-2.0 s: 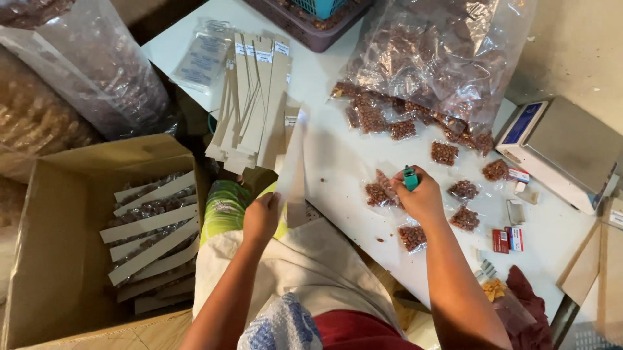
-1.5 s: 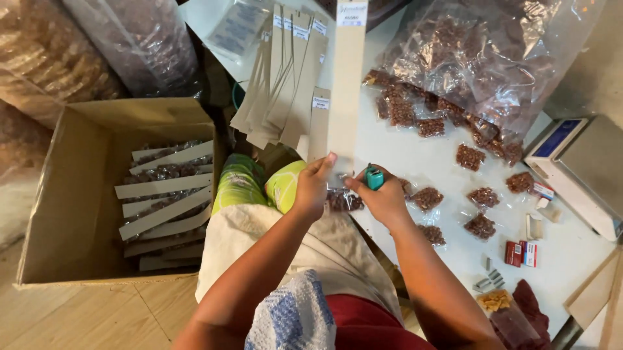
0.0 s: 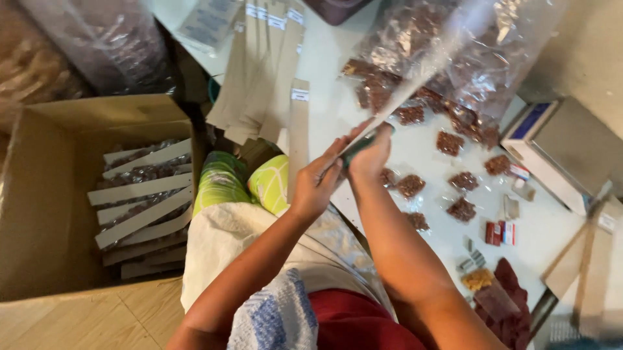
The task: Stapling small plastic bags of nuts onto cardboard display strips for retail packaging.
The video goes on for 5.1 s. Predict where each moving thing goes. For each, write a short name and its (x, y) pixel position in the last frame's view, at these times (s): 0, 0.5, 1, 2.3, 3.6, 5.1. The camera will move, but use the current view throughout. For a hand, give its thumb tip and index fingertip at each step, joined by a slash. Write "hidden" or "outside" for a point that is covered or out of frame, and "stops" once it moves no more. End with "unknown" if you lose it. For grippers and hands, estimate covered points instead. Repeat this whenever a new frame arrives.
teal stapler: (362, 144) (398, 181) (384, 161) (441, 178) (372, 142) (371, 250)
labelled cardboard display strip: (404, 92) (337, 92) (356, 81) (338, 103) (384, 82) (327, 145)
small bag of nuts: (410, 186) (371, 186) (339, 186) (328, 193) hidden hidden
small bag of nuts: (386, 178) (386, 178) (386, 178) (386, 178) (346, 181) (313, 198)
left hand: (339, 162)/(346, 140) (317, 152)/(322, 145) (329, 160)/(335, 162) (329, 173)/(326, 171) (338, 164)/(343, 140) (338, 223)/(344, 225)
right hand: (380, 118)/(364, 126) (389, 190)/(406, 182) (363, 167)/(365, 164) (423, 179)/(426, 174) (393, 108)/(375, 123) (387, 271)/(379, 270)

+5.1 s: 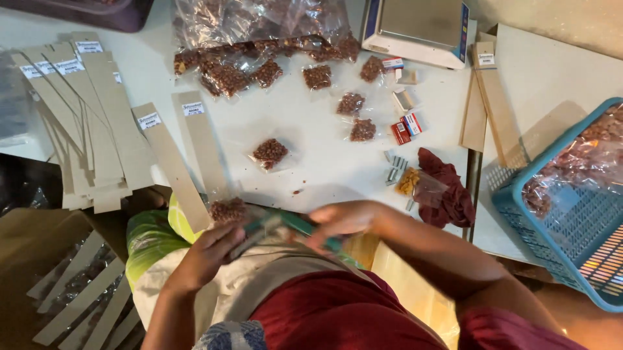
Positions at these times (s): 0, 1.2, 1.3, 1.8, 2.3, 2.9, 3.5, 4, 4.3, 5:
teal stapler: (287, 229) (251, 220) (252, 215) (264, 207) (263, 207) (259, 199) (275, 164) (318, 136) (288, 159) (260, 164)
labelled cardboard display strip: (205, 151) (205, 151) (205, 151) (205, 151) (205, 151) (205, 151) (218, 147) (216, 161) (210, 168) (190, 166)
small bag of nuts: hidden hidden hidden hidden hidden hidden (248, 245) (264, 251) (261, 252) (253, 245)
small bag of nuts: hidden hidden hidden hidden hidden hidden hidden (261, 244) (257, 245) (249, 239)
small bag of nuts: (228, 210) (228, 210) (228, 210) (228, 210) (228, 210) (228, 210) (244, 223) (251, 223) (247, 225) (232, 223)
small bag of nuts: (270, 153) (270, 153) (270, 153) (270, 153) (270, 153) (270, 153) (270, 153) (270, 153) (270, 153) (207, 234)
strip of metal staples: (397, 161) (397, 161) (390, 159) (232, 232) (220, 243) hidden hidden hidden hidden hidden
left hand: (243, 227)/(255, 221) (222, 241)/(232, 226) (224, 234)/(236, 221) (234, 219)/(246, 214) (237, 220)/(249, 212) (241, 215)/(239, 195) (231, 198)/(221, 193) (234, 203)/(232, 202) (231, 205)/(232, 205) (219, 199)/(223, 196)
right hand: (306, 241)/(304, 243) (400, 162)/(402, 156) (392, 161)/(394, 154) (233, 237)/(227, 228) (225, 248)/(215, 234) (247, 188)/(250, 180) (266, 184)/(284, 152) (307, 144)/(306, 142) (290, 162)/(285, 152) (252, 185)/(246, 173)

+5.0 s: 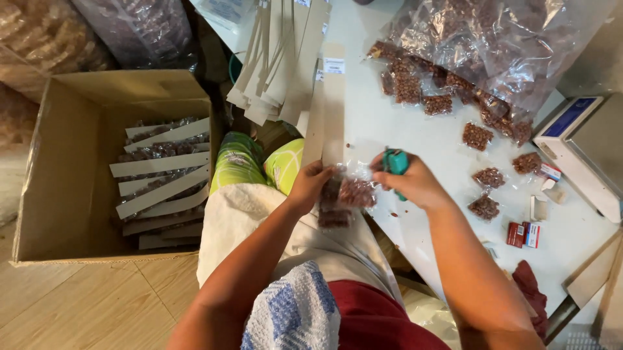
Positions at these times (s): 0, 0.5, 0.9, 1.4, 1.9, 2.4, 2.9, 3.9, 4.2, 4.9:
teal stapler: (396, 165) (383, 153) (381, 143) (455, 135) (436, 168) (382, 154) (391, 140) (490, 192) (462, 173) (388, 168)
labelled cardboard display strip: (333, 126) (362, 104) (390, 93) (362, 127) (340, 138) (354, 118) (363, 114) (333, 144) (337, 142) (355, 139)
small bag of nuts: (334, 222) (337, 228) (340, 233) (343, 239) (330, 235) (337, 227) (339, 221) (328, 246) (330, 242) (334, 241)
small bag of nuts: (334, 215) (338, 219) (342, 223) (346, 227) (332, 226) (338, 218) (335, 224) (330, 235) (332, 231) (336, 231)
small bag of nuts: (331, 192) (337, 201) (342, 208) (349, 217) (335, 215) (341, 208) (338, 214) (331, 225) (334, 220) (339, 222)
small bag of nuts: (357, 192) (350, 181) (355, 177) (352, 198) (337, 193) (343, 196) (339, 202) (331, 212) (335, 208) (341, 211)
small bag of nuts: (476, 136) (476, 136) (476, 136) (476, 136) (431, 150) (343, 178) (350, 179) (337, 192) (340, 190) hidden
small bag of nuts: (484, 207) (484, 207) (484, 207) (484, 207) (484, 207) (484, 207) (484, 207) (473, 206) (420, 181) (346, 191)
left hand: (337, 167)/(338, 167) (347, 161)/(349, 156) (349, 165)/(353, 146) (347, 171)/(347, 166) (340, 169)/(334, 165) (337, 156)/(349, 161) (341, 167)/(343, 151) (342, 166)/(337, 167) (343, 165)/(337, 159) (340, 160)/(345, 158)
right hand: (377, 177)/(377, 164) (356, 160)/(366, 159) (400, 107)/(383, 115) (438, 140)/(449, 140) (429, 170)/(441, 166) (357, 162)/(364, 159) (383, 118)/(380, 129) (473, 201)/(490, 190) (439, 177)/(441, 177) (365, 176)/(372, 176)

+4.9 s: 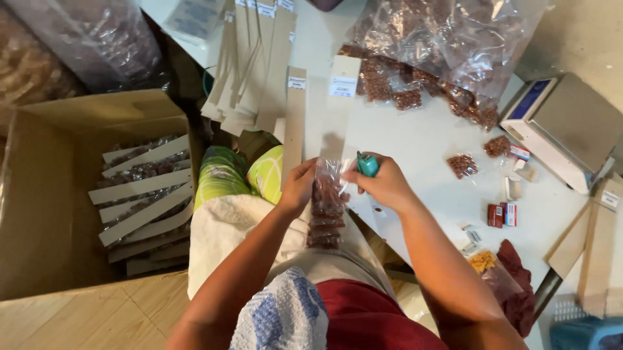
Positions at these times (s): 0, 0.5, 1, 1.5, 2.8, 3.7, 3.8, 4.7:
teal stapler: (367, 165) (363, 162) (356, 147) (417, 143) (375, 137) (429, 130) (479, 132) (463, 166)
labelled cardboard display strip: (334, 141) (334, 137) (344, 138) (325, 149) (331, 138) (316, 141) (310, 137) (306, 143)
small bag of nuts: (323, 243) (322, 239) (321, 239) (325, 246) (328, 232) (327, 243) (318, 238) (323, 237)
small bag of nuts: (326, 224) (326, 222) (327, 221) (327, 223) (330, 214) (325, 220) (315, 216) (316, 216)
small bag of nuts: (327, 213) (328, 211) (331, 210) (327, 211) (331, 205) (325, 209) (315, 205) (314, 206)
small bag of nuts: hidden hidden hidden (331, 198) (331, 195) (327, 196) (317, 192) (315, 192)
small bag of nuts: (329, 192) (332, 184) (335, 183) (328, 181) hidden (325, 184) (314, 180) (313, 182)
small bag of nuts: (462, 165) (462, 165) (462, 165) (462, 165) (336, 173) (322, 167) (312, 163) (311, 168)
small bag of nuts: (496, 147) (496, 147) (496, 147) (496, 147) (496, 147) (496, 147) (496, 147) (453, 155)
left hand: (321, 163)/(326, 160) (325, 165)/(326, 157) (327, 171)/(330, 151) (318, 163)/(322, 160) (320, 157)/(325, 148) (312, 149)/(313, 147) (305, 148)/(305, 147) (306, 144)/(302, 143)
right hand: (345, 176)/(352, 175) (338, 162)/(347, 167) (370, 109)/(353, 122) (406, 129)/(407, 132) (348, 134)/(360, 133) (418, 121)/(423, 121) (463, 136)/(472, 130) (439, 174)/(465, 171)

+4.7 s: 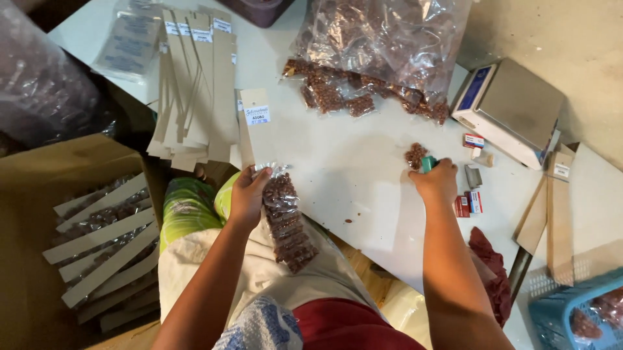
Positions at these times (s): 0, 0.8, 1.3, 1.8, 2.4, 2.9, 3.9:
teal stapler: (427, 164) (314, 154) (311, 145) (329, 133) (345, 231) (320, 255) (293, 214)
labelled cardboard display strip: (269, 167) (276, 167) (289, 168) (281, 166) (267, 157) stops
small bag of nuts: (301, 261) (299, 267) (299, 266) (304, 265) (299, 243) stops
small bag of nuts: (296, 251) (294, 257) (295, 257) (302, 254) (292, 233) stops
small bag of nuts: (291, 240) (292, 246) (292, 247) (299, 243) (289, 223) stops
small bag of nuts: (287, 229) (290, 234) (290, 236) (296, 231) (285, 212) (286, 212) (282, 215)
small bag of nuts: (284, 218) (287, 222) (290, 224) (294, 221) (281, 200) (282, 201) (278, 204)
small bag of nuts: (282, 206) (286, 210) (289, 210) (292, 210) (277, 191) stops
small bag of nuts: (416, 156) (279, 190) (287, 195) (281, 191) (269, 167) stops
left hand: (269, 168)/(265, 168) (263, 162)/(274, 157) (282, 176)/(283, 163) (273, 171)/(275, 160) (259, 144)/(256, 143) (258, 143)/(254, 146) (252, 144)/(253, 149)
right hand: (406, 175)/(430, 168) (290, 164)/(300, 162) (318, 112)/(308, 120) (326, 119)/(327, 119) (340, 242)/(328, 230) (326, 263)/(308, 239) (299, 225)/(275, 190)

